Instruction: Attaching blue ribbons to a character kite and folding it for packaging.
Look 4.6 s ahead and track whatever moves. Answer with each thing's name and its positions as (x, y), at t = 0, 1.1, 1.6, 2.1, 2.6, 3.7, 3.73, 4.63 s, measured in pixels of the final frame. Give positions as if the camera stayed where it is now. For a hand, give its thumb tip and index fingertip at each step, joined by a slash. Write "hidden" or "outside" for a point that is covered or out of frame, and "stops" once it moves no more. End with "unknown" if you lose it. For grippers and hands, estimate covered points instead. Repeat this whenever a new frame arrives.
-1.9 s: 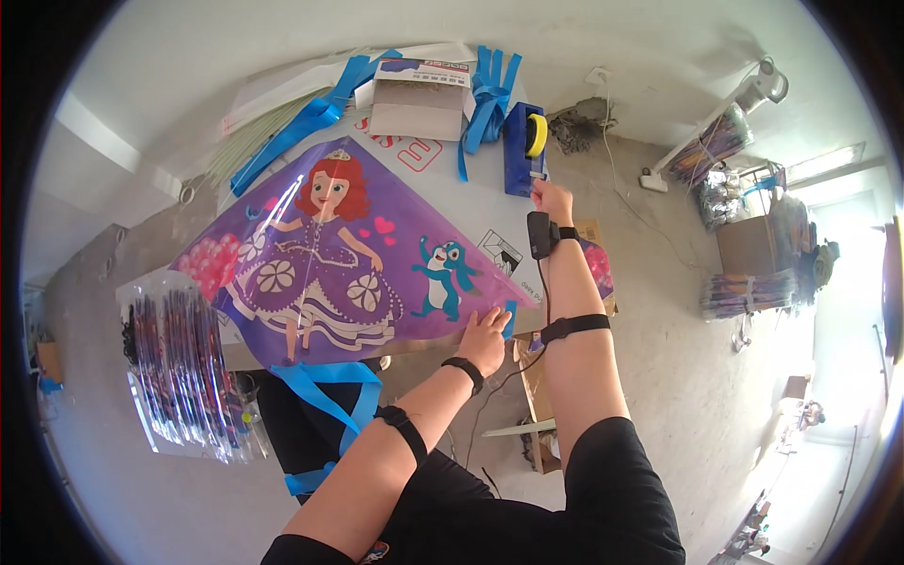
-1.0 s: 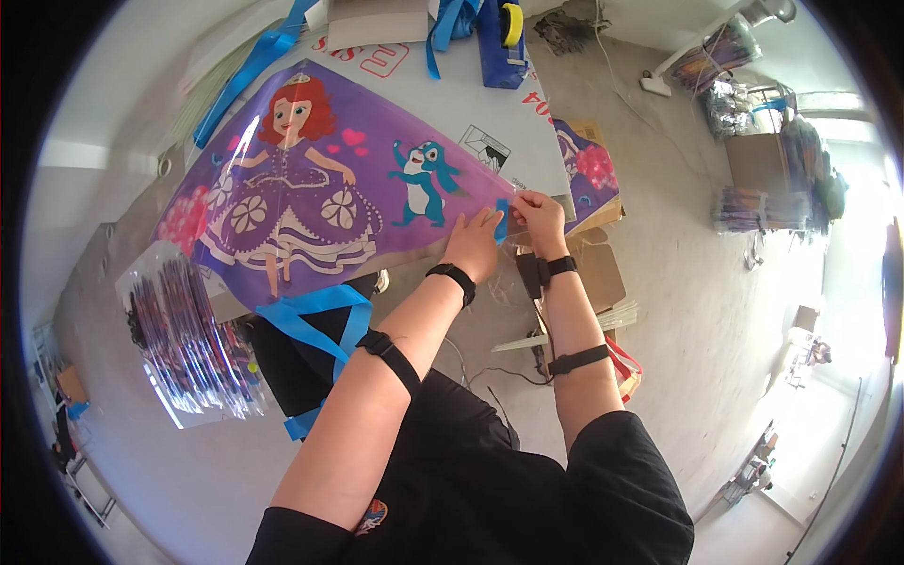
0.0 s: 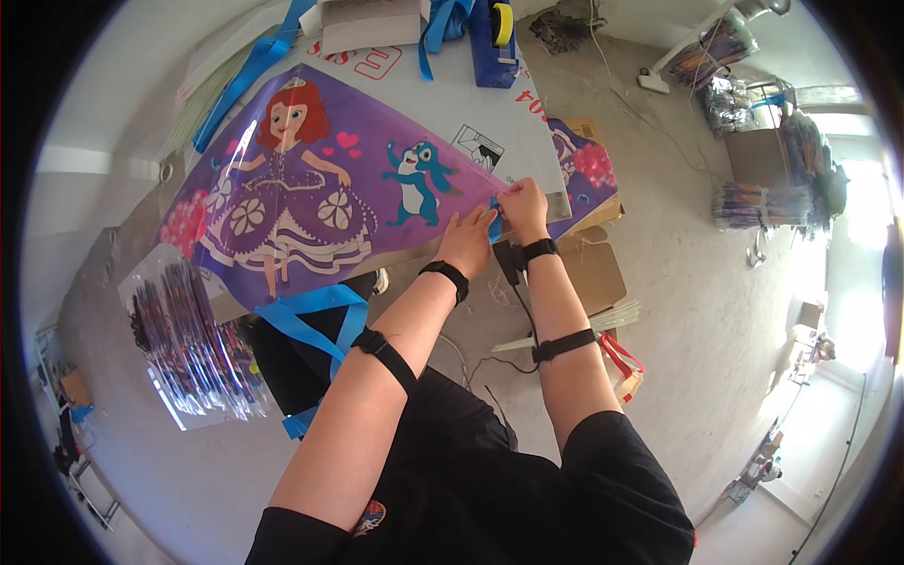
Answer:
single blue ribbon: (496, 223) (497, 224) (421, 265) (455, 277) (477, 323) (588, 304) (593, 298) (442, 214)
single blue ribbon: hidden hidden (362, 375) (323, 467) (310, 460) (295, 441) stops
left hand: (479, 244)/(487, 233) (479, 250)/(475, 246) (334, 370)/(346, 354) (245, 493)/(263, 485) (206, 503)/(217, 500) (176, 489)/(181, 490) (175, 488)/(181, 488) (184, 462)/(192, 459)
right hand: (502, 194)/(512, 191) (498, 197)/(517, 191) (489, 229)/(486, 235) (475, 238)/(477, 227) (492, 299)/(495, 287) (620, 305)/(612, 296) (618, 297)/(612, 286) (371, 252)/(362, 227)

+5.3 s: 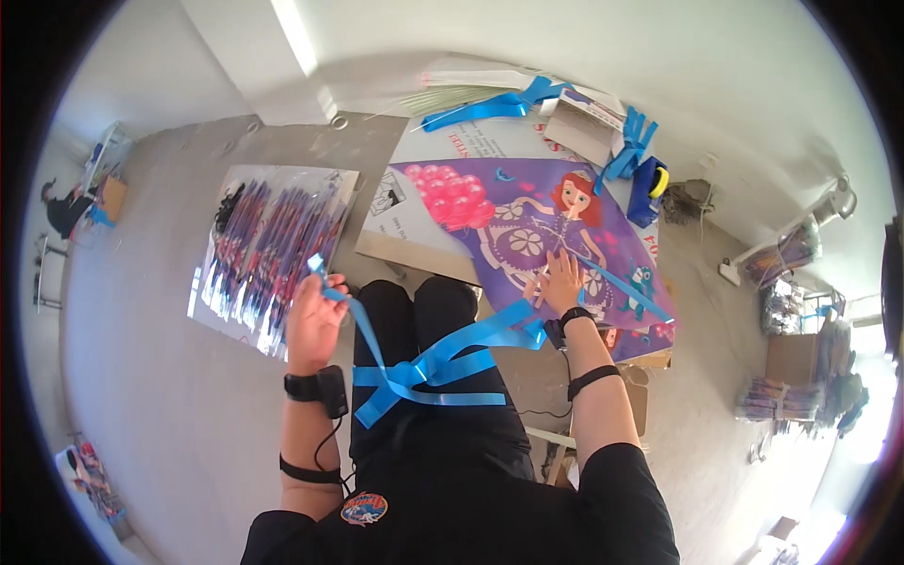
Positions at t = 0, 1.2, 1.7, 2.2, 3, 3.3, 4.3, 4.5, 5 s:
purple princess kite: (554, 243) (520, 252) (532, 254) (532, 254) (541, 251) (535, 253) (536, 249) (535, 251) (531, 255)
single blue ribbon: (381, 370) (388, 354) (408, 339) (403, 333) (391, 339) (395, 328) (397, 332) (396, 335) (387, 354)
left hand: (309, 280)/(323, 280) (344, 268)/(352, 265) (386, 259)/(393, 259) (355, 342)/(360, 339) (387, 266)/(390, 242) (391, 255)/(391, 242) (377, 254)/(385, 235) (374, 254)/(383, 235) (364, 252)/(373, 234)
right hand: (542, 276)/(551, 253) (518, 204)/(521, 199) (396, 241)/(394, 236) (417, 218)/(420, 222) (398, 232)/(404, 230) (396, 228)/(402, 229) (394, 223)/(400, 224) (393, 227)/(399, 226) (471, 240)/(473, 239)

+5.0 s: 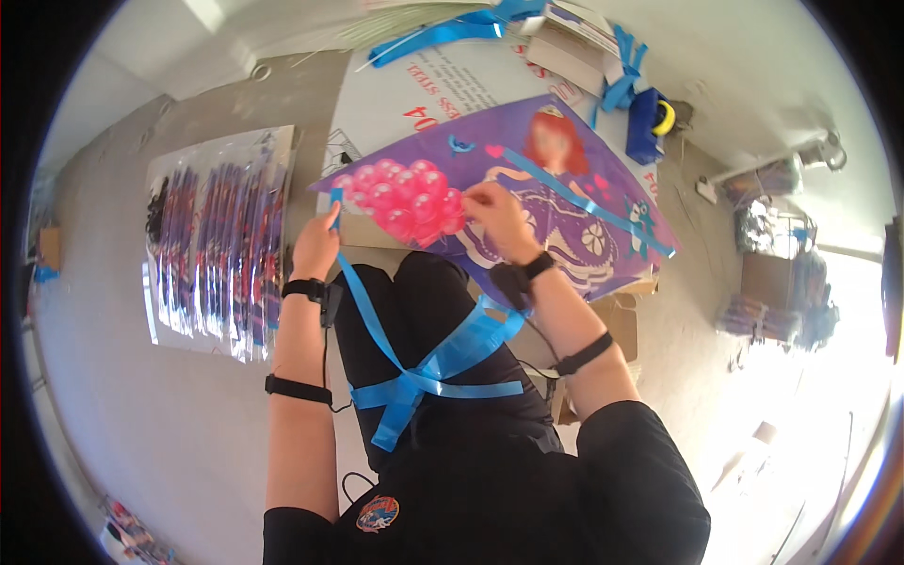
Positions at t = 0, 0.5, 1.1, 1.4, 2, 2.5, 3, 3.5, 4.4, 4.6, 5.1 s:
single blue ribbon: (384, 343) (377, 348) (371, 349) (369, 345) (391, 328) (399, 323) stops
left hand: (331, 230)/(337, 203) (327, 229)/(333, 202) (321, 237)/(329, 207) (322, 236)/(330, 206) (333, 231)/(347, 203) (340, 228)/(353, 199) stops
right hand: (465, 202)/(466, 198) (662, 180)/(663, 180) (653, 149)/(649, 152) (649, 164)/(650, 168) (636, 169)/(634, 171) (410, 171)/(409, 169) (360, 179)/(369, 172) (362, 180)/(371, 175) (360, 186)/(381, 181) (361, 183)/(377, 169) (353, 182)/(374, 175)

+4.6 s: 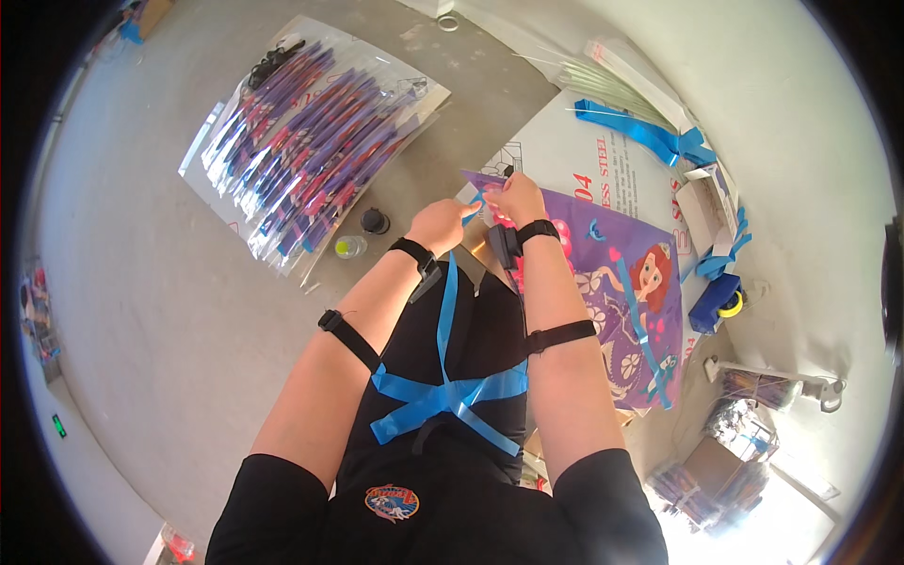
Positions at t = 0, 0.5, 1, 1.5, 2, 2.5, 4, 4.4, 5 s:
purple princess kite: (610, 301) (608, 298) (607, 301) (608, 309) (617, 317) (811, 429) (714, 356) (707, 378) (664, 352)
single blue ribbon: (444, 336) (439, 335) (437, 327) (425, 322) (454, 330) (454, 330) hidden hidden hidden
blue ribbon tail bunch: (455, 394) (455, 394) (455, 394) (455, 394) (455, 394) (455, 394) (455, 394) (635, 376) (642, 395)
left hand: (451, 224)/(479, 206) (448, 223)/(476, 206) (449, 219)/(473, 203) (442, 208)/(457, 179) (454, 247)/(470, 221) (500, 278)/(524, 260) (741, 284)/(742, 292) (724, 318)/(728, 330) (668, 320)/(673, 335)
right hand: (486, 193)/(507, 192) (483, 188)/(502, 195) (500, 200)/(509, 197) (587, 318)/(605, 307) (635, 326)/(639, 320) (799, 460)/(799, 461) (748, 421)/(753, 416) (708, 427)/(702, 412) (724, 423)/(698, 412)

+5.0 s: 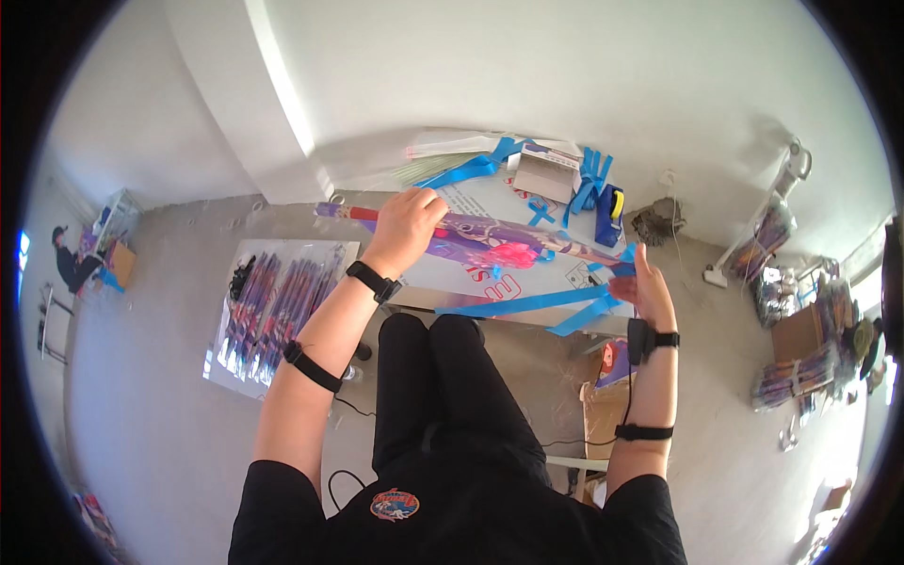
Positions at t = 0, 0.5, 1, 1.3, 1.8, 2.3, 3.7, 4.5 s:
purple princess kite: (480, 240) (488, 243) (483, 246) (476, 251) (474, 254) (475, 253) (489, 249) (495, 265)
blue ribbon tail bunch: (565, 299) (536, 299) (536, 299) (536, 299) (536, 299) (536, 299) (536, 299) (551, 297)
left hand: (434, 218)/(433, 218) (461, 222)/(459, 222) (444, 222)/(441, 216) (452, 224)/(450, 219) (456, 229)/(452, 224) (447, 227)/(442, 217) (380, 212)/(381, 199) (433, 236)/(447, 231)
right hand: (636, 246)/(620, 267) (537, 247)/(537, 236) (540, 236)/(540, 223) (496, 231)/(495, 218) (496, 231)/(503, 226) (507, 233)/(509, 227) (551, 240)/(552, 234) (629, 288)/(610, 274)

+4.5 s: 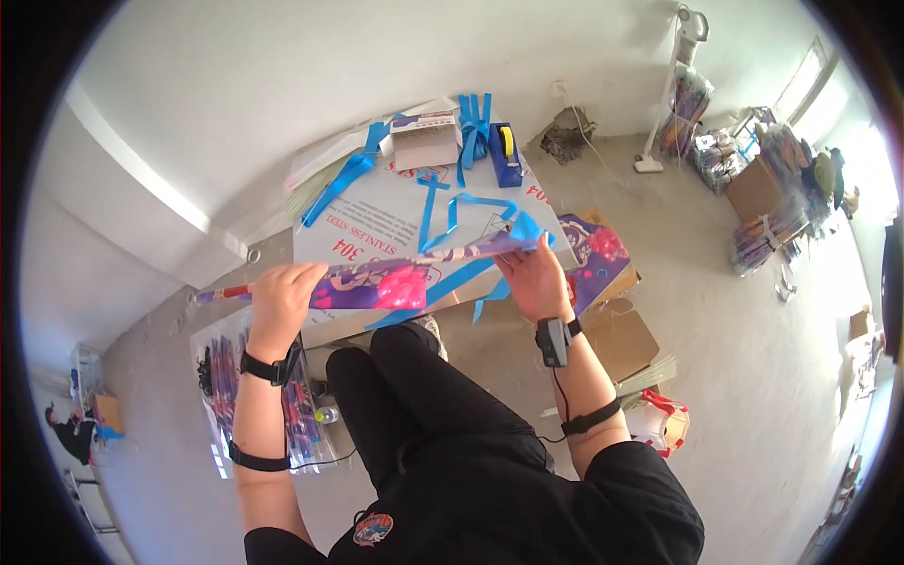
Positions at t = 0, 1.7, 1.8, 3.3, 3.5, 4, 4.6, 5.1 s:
purple princess kite: (384, 278) (403, 232) (402, 235) (399, 235) (400, 234) (402, 246) (403, 241) (407, 247)
blue ribbon tail bunch: (466, 275) (585, 227) (586, 230) (459, 240) (464, 240) (460, 271) (456, 279) (456, 282)
left hand: (311, 280)/(321, 268) (379, 283)/(382, 278) (380, 288)/(384, 283) (394, 277)/(384, 261) (390, 279)/(389, 268) (392, 290)/(391, 269) (389, 293)/(385, 274) (507, 266)/(502, 243)
right hand: (544, 234)/(518, 227) (674, 191)/(664, 187) (671, 188)/(662, 185) (373, 251)/(370, 252) (393, 244)/(388, 244) (509, 237)/(506, 236) (488, 254)/(486, 253) (483, 266)/(488, 257)

